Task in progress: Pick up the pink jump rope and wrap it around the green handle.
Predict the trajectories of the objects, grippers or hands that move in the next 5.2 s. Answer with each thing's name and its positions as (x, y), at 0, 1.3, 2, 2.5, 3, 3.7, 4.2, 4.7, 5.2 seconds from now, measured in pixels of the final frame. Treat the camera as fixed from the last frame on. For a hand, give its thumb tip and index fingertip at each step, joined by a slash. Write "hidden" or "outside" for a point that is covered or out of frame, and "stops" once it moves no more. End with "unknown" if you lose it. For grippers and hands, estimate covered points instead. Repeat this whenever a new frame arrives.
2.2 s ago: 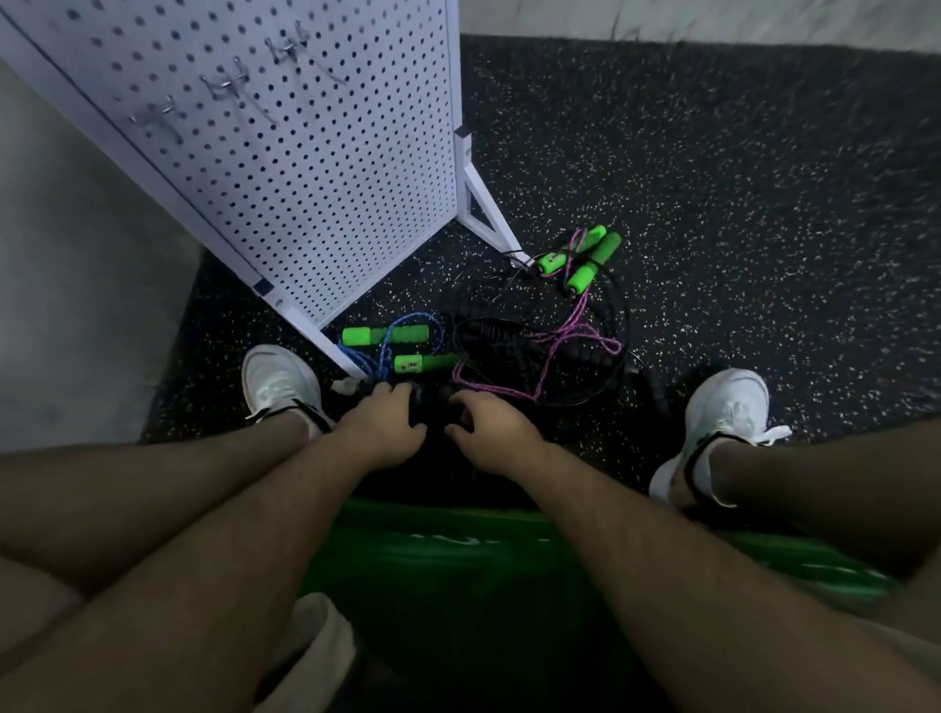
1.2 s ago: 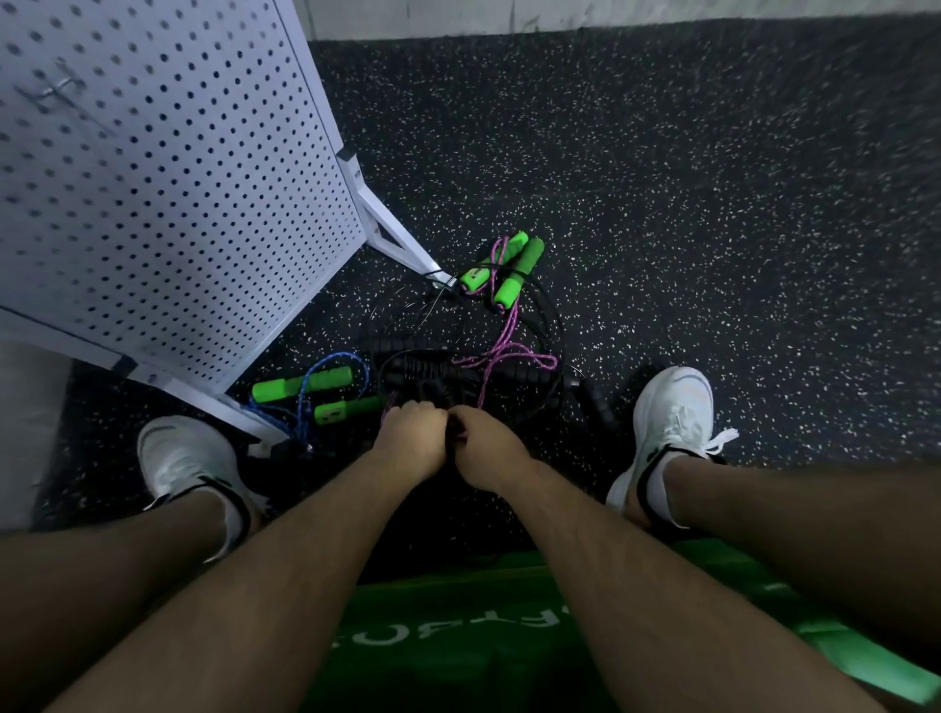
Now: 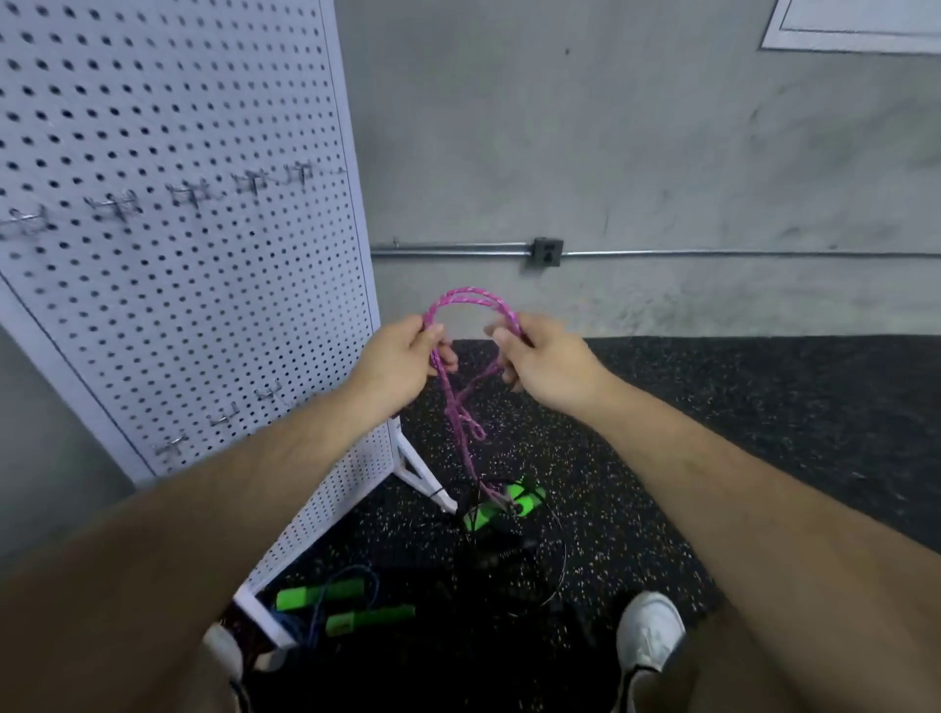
pink jump rope with green handles: (473, 426) (457, 434) (462, 421) (472, 420) (480, 410) (444, 392) (441, 386) (440, 395) (459, 414)
black jump rope: (503, 556) (497, 548) (490, 540) (491, 542) (486, 493) (470, 476) (474, 451) (472, 446) (480, 458)
left hand: (437, 334)/(450, 352) (432, 278)/(451, 285) (434, 302)/(447, 309) (441, 324)/(459, 321) (449, 341)/(454, 354) (425, 315)/(441, 322) (413, 305)/(423, 320) (417, 328)/(424, 341) (430, 347)/(437, 361)
right hand: (496, 327)/(486, 333) (425, 350)/(434, 365) (439, 363)/(441, 355) (444, 314)/(443, 327) (467, 329)/(470, 339) (451, 392)/(460, 399) (454, 368)/(459, 378) (456, 354)/(458, 357) (448, 364)/(445, 366)

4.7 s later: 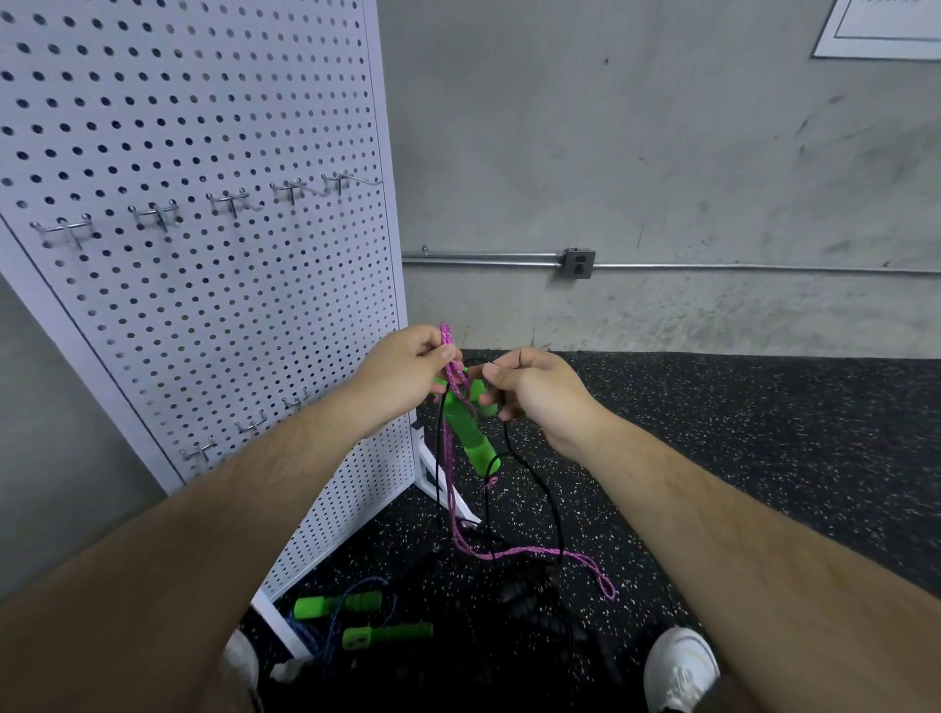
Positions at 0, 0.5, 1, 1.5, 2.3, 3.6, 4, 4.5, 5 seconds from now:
pink jump rope with green handles: (469, 415) (489, 435) (485, 430) (467, 423) (429, 407) (470, 410) (474, 409) (472, 412) (455, 402)
black jump rope: (501, 470) (511, 484) (516, 501) (517, 547) (506, 594) stops
left hand: (450, 345)/(456, 359) (463, 366)/(470, 381) (451, 352)/(463, 368) (444, 329)/(460, 343) (427, 284)/(447, 291) (444, 387)/(443, 366) (440, 380)/(441, 362) (432, 372)/(441, 374) (414, 328)/(402, 294)
right hand: (488, 373)/(490, 376) (480, 383)/(476, 385) (508, 399)/(503, 400) (480, 447)/(481, 427) (414, 393)/(430, 344) (479, 342)/(482, 357) (488, 346)/(490, 366) (495, 343)/(496, 362) (486, 359)/(492, 368)

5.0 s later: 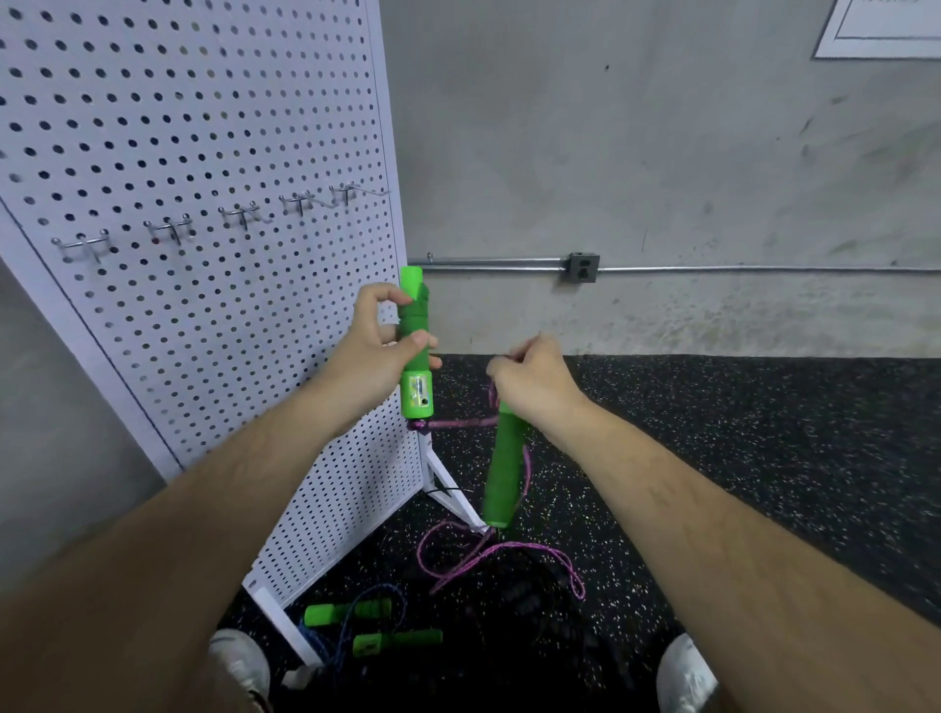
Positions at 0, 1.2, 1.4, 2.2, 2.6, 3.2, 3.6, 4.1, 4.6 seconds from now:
pink jump rope with green handles: (463, 407) (431, 331) (429, 334) (459, 352) (453, 347) (447, 351) (447, 343) (443, 355) (422, 328)
left hand: (422, 334)/(410, 301) (436, 312)/(424, 301) (436, 321)/(438, 311) (481, 384)/(452, 306) (462, 371)/(461, 290) (456, 380)/(443, 288) (452, 370)/(448, 289) (440, 387)/(454, 305) (425, 354)/(428, 264)
right hand: (493, 363)/(500, 373) (464, 389)/(463, 374) (461, 398)/(460, 372) (496, 304)/(495, 335) (507, 293)/(479, 325) (486, 312)/(480, 323) (496, 313)/(480, 326) (488, 316)/(478, 335) (338, 439)/(335, 432)

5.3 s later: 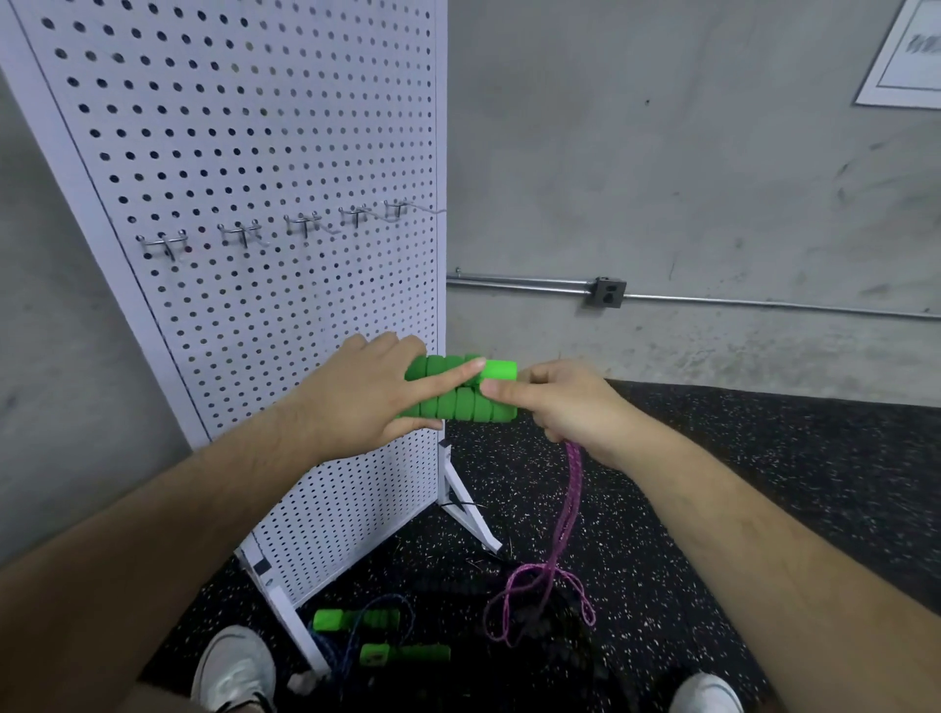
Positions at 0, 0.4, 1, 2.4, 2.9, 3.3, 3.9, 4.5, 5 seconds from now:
pink jump rope with green handles: (450, 390) (458, 397) (466, 407) (481, 420) (511, 427) (466, 387) (505, 461) (503, 412) (474, 404)
left hand: (438, 420)/(474, 351) (454, 433)/(464, 341) (457, 432)/(456, 366) (421, 423)/(480, 363) (440, 449)/(505, 367) (414, 401)/(460, 327) (459, 464)/(507, 402) (449, 437)/(492, 356) (431, 408)/(476, 344)
right hand: (483, 383)/(501, 403) (487, 390)/(524, 399) (525, 377)/(516, 384) (516, 388)/(524, 395) (535, 391)/(526, 393) (469, 442)/(463, 480) (524, 402)/(527, 403) (499, 450)/(494, 481) (497, 424)/(502, 458)

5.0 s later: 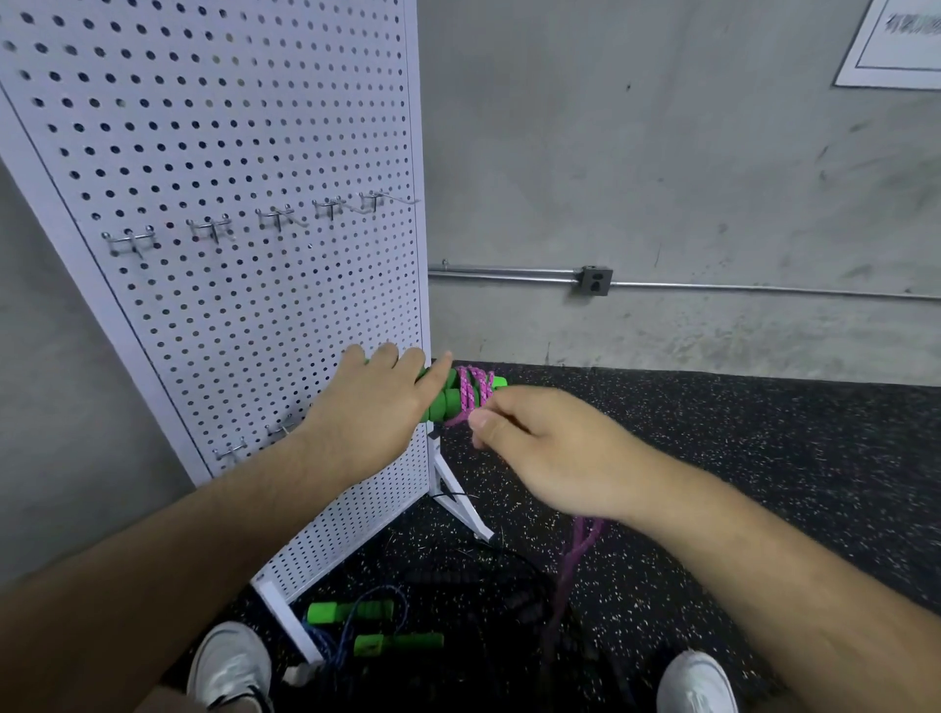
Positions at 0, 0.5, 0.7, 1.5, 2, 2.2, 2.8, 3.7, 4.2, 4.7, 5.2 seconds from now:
pink jump rope with green handles: (450, 394) (512, 441) (523, 431) (483, 386) (477, 412) (515, 438) (493, 366) (505, 419) (512, 436) (509, 355) (446, 311)
left hand: (410, 400)/(453, 334) (457, 469)/(499, 385) (472, 457)/(514, 382) (464, 416)/(482, 347) (469, 446)/(481, 364) (498, 470)/(493, 371) (484, 400)/(471, 321) (494, 452)/(482, 392) (495, 468)/(488, 397) (508, 389)/(479, 311) (433, 294)/(428, 254)
right hand: (469, 413)/(475, 446) (525, 378)/(527, 386) (536, 370)/(531, 377) (460, 431)/(449, 460) (501, 401)/(501, 419) (524, 382)/(526, 388) (461, 449)/(455, 478) (516, 367)/(513, 386) (512, 370)/(512, 382) (484, 413)/(482, 437) (455, 367)/(460, 362)

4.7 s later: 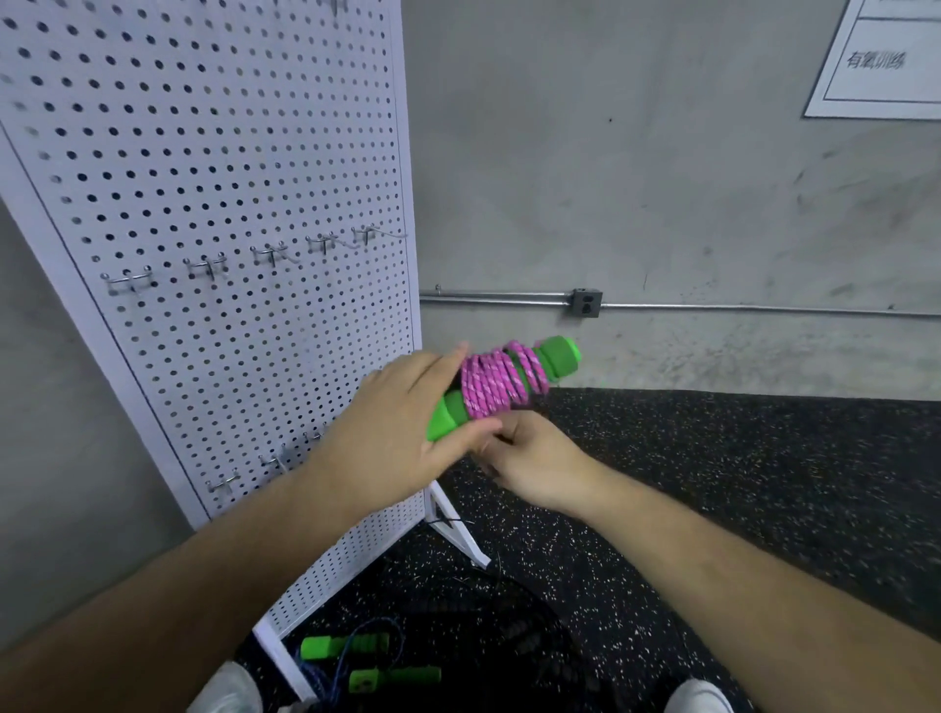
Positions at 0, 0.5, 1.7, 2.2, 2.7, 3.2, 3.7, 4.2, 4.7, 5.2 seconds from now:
pink jump rope with green handles: (493, 384) (430, 343) (438, 354) (441, 358) (442, 360) (444, 359) (440, 360) (439, 362) (440, 361) (449, 366)
left hand: (491, 418)/(463, 342) (417, 328)/(412, 289) (433, 414)/(444, 331) (448, 406)/(448, 326) (434, 417)/(445, 334) (451, 412)/(447, 336) (448, 403)/(449, 332) (440, 413)/(448, 335) (440, 393)/(456, 334) (440, 409)/(466, 335)
right hand: (471, 441)/(468, 465) (439, 397)/(444, 392) (470, 391)/(460, 372) (486, 386)/(471, 378) (491, 397)/(473, 387) (490, 396)/(476, 387) (476, 400)/(461, 386) (455, 396)/(455, 380) (450, 382)/(443, 377) (453, 401)/(450, 376)

